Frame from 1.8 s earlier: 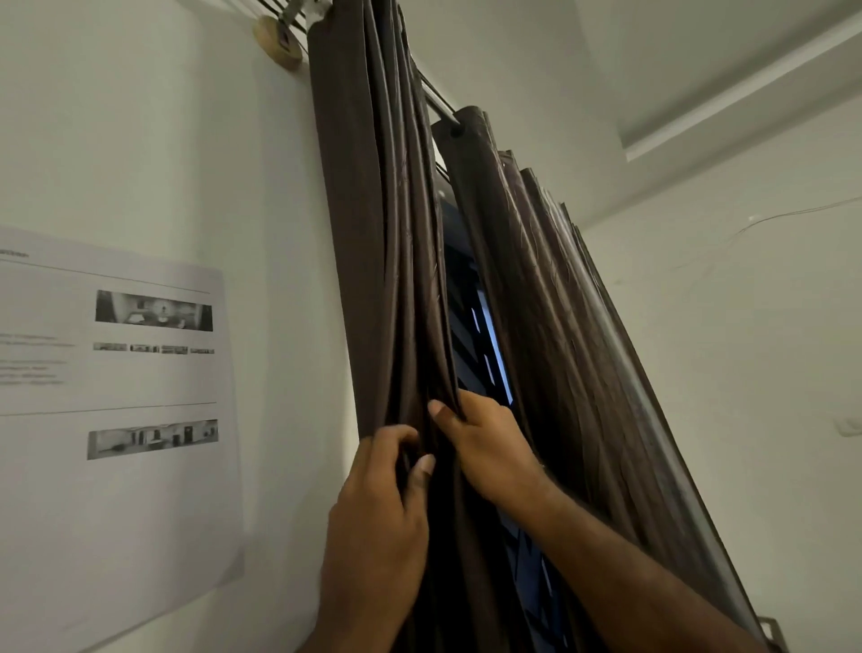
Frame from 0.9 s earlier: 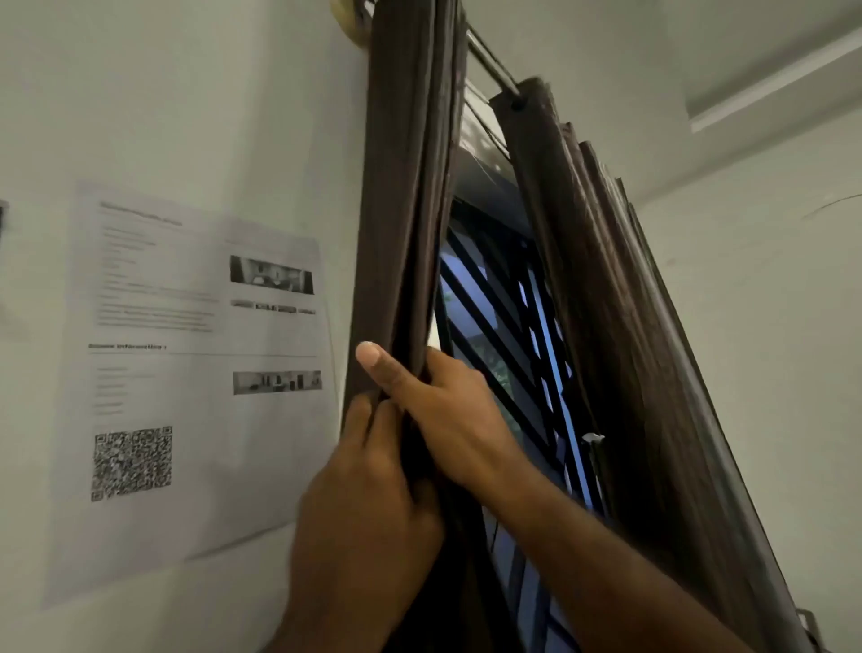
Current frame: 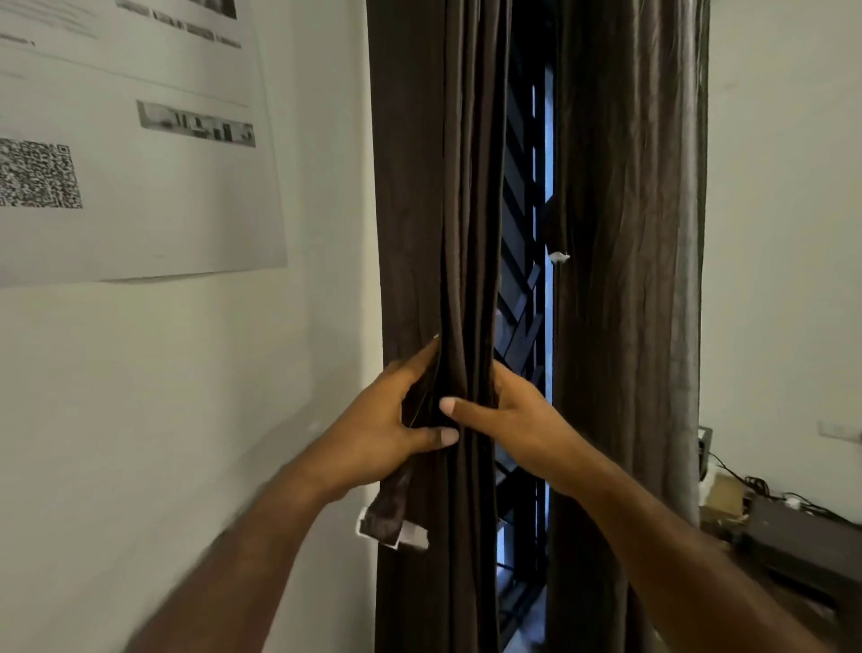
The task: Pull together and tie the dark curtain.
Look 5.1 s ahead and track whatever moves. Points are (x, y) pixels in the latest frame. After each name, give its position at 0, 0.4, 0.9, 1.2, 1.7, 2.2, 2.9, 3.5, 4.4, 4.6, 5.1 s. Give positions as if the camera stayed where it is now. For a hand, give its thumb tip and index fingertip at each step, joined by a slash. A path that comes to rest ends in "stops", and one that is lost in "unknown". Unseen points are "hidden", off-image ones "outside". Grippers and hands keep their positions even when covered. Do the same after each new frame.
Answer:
dark brown curtain: (438, 316) (440, 292) (444, 277) (449, 267) (460, 267) (434, 265) (420, 271) (415, 278) (430, 280) (432, 281) (424, 277)
left hand: (462, 424)/(454, 329) (439, 371)/(466, 344) (415, 427)/(443, 368) (410, 411)/(433, 398) (429, 368)/(457, 371) (462, 359)/(456, 352) (459, 356)/(444, 344) (457, 356)/(444, 344) (468, 353)/(459, 347) (474, 353)/(462, 346) (459, 355)/(457, 344)
right hand: (443, 405)/(439, 357) (418, 488)/(426, 400) (491, 377)/(461, 371) (480, 359)/(447, 357) (485, 376)/(447, 373) (485, 381)/(449, 376) (509, 385)/(512, 350) (512, 378)/(504, 368) (480, 363)/(480, 349) (481, 367)/(480, 351) (486, 354)/(481, 345)

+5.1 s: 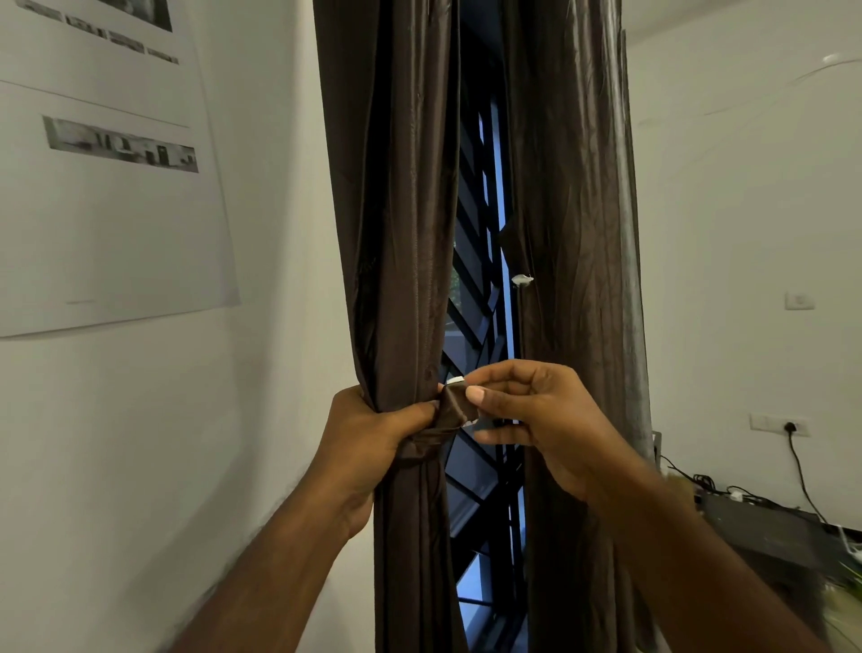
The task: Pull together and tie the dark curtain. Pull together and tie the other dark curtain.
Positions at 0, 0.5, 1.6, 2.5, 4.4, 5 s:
dark brown curtain: (400, 316) (416, 319) (410, 317) (472, 9) stops
dark brown curtain: (572, 316) (572, 316) (572, 316) (572, 316) (563, 152) (599, 149)
left hand: (441, 397)/(437, 384) (464, 396)/(450, 384) (448, 393)/(424, 384) (616, 308)/(612, 286) (515, 239)/(509, 203) (575, 241)/(555, 206)
right hand: (471, 395)/(463, 384) (470, 405)/(470, 383) (462, 402)/(457, 392) (642, 342)/(633, 344) (549, 189)/(553, 199) (591, 197)/(577, 198)

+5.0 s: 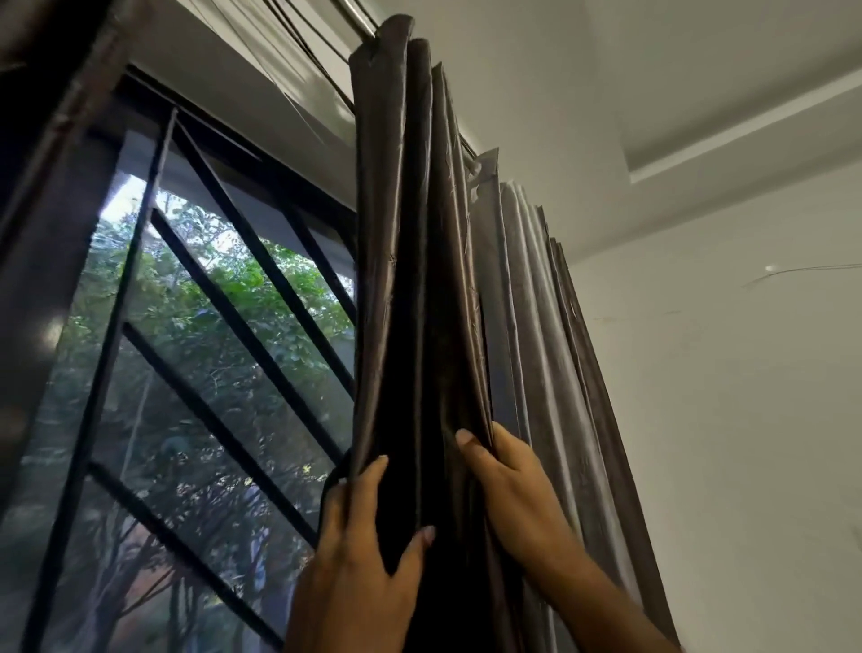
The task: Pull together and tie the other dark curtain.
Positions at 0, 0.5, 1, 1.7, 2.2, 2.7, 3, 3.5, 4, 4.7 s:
dark brown curtain: (420, 350) (429, 355) (284, 343) (421, 498) (434, 501) (424, 448) (419, 437) (417, 445) (397, 443) (392, 451)
left hand: (432, 516)/(389, 445) (483, 523)/(487, 479) (263, 499)/(255, 466) (400, 621)/(339, 546) (346, 541)/(295, 492) (452, 500)/(465, 477) (442, 475)/(474, 462) (362, 469)/(363, 451) (367, 435)/(386, 453) (432, 452)/(426, 452)
right hand: (458, 428)/(437, 428) (456, 413)/(427, 435) (249, 397)/(236, 427) (457, 549)/(434, 505) (486, 546)/(493, 433) (418, 545)/(434, 459) (446, 491)/(428, 468) (494, 441)/(475, 437) (433, 443)/(416, 478) (456, 462)/(475, 458)

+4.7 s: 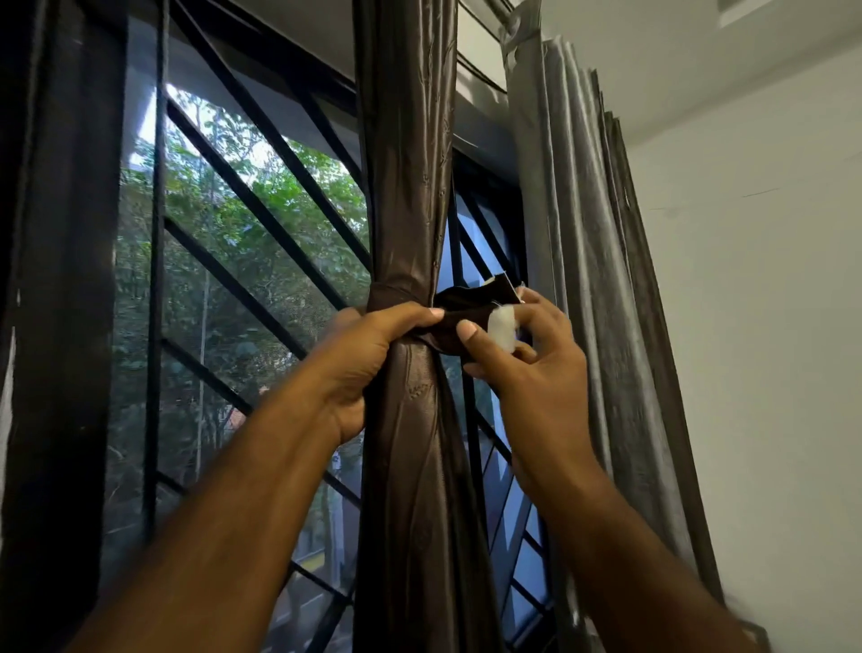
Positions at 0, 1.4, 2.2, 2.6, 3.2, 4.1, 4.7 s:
dark brown curtain: (408, 323) (447, 330) (456, 338) (443, 338) (437, 343) (434, 347) (434, 355)
left hand: (442, 319)/(441, 323) (480, 301)/(480, 305) (504, 333)/(509, 324) (456, 321)/(470, 316) (451, 317)/(466, 326) (456, 318)/(449, 334) (464, 338)/(463, 315)
right hand: (463, 325)/(481, 321) (486, 318)/(490, 308) (494, 317)/(486, 305) (478, 309)/(477, 317) (476, 312)/(472, 309) (457, 321)/(460, 315) (476, 322)/(468, 308)

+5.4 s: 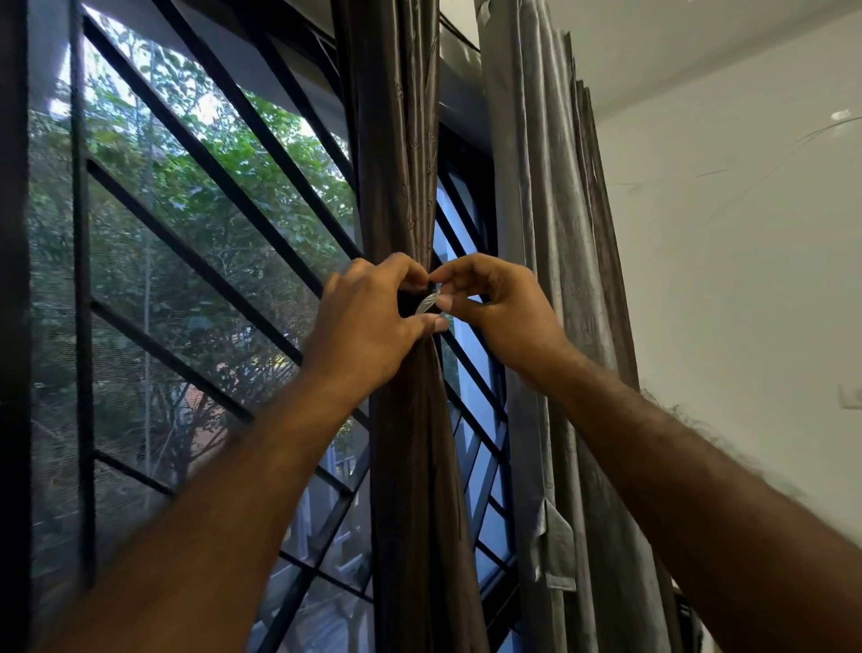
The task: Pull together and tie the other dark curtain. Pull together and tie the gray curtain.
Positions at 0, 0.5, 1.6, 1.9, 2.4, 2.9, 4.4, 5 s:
dark brown curtain: (404, 330) (402, 333) (405, 146) stops
gray curtain: (566, 303) (566, 303) (566, 303) (566, 303) (556, 302) (551, 304) (529, 263) (551, 262)
left hand: (452, 321)/(431, 278) (433, 303)/(433, 296) (586, 306)/(567, 290) (587, 312)/(546, 283) (561, 329)/(546, 277) (539, 334)/(532, 280) (492, 316)/(489, 274) (548, 292)/(545, 308)
right hand: (441, 297)/(436, 279) (457, 306)/(447, 291) (671, 316)/(665, 310) (655, 312)/(657, 305) (598, 310)/(612, 301) (581, 309)/(583, 312) (553, 250)/(549, 243) (561, 281)/(558, 275)

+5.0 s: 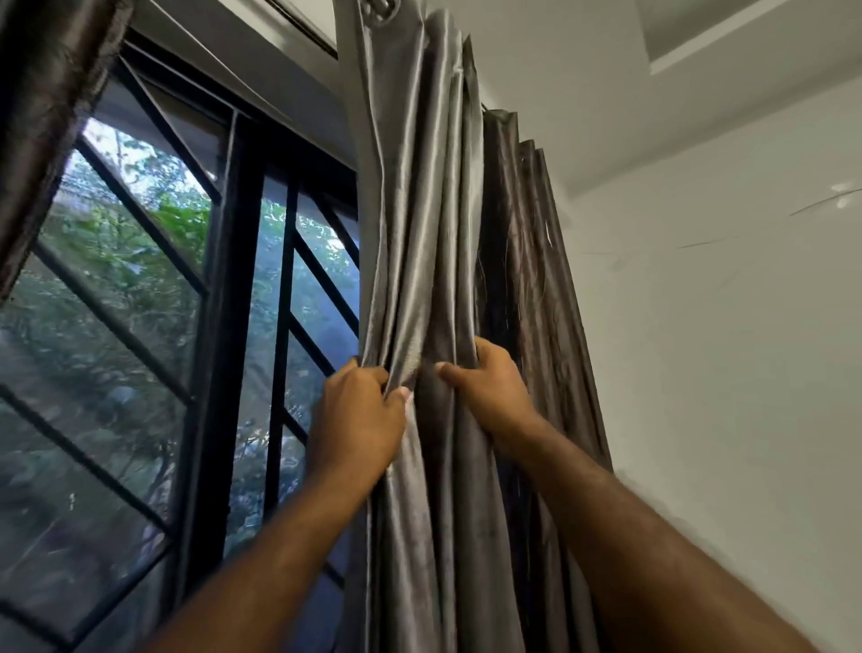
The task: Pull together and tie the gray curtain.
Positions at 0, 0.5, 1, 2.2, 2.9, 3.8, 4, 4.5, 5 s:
gray curtain: (424, 337) (428, 352) (433, 359) (430, 361) (359, 353) (308, 401) (293, 425) (336, 544) outside
left hand: (405, 385)/(388, 413) (434, 395)/(421, 405) (441, 388)/(432, 408) (385, 410)/(372, 403) (324, 414)/(340, 354) (367, 478)/(348, 370) (370, 518)/(352, 396) outside outside
right hand: (440, 366)/(438, 357) (450, 345)/(443, 351) (461, 336)/(467, 357) (478, 328)/(464, 340) (381, 325)/(373, 337) (336, 330)/(355, 366) (297, 368)/(334, 362) (382, 542)/(376, 514) outside/(401, 635)

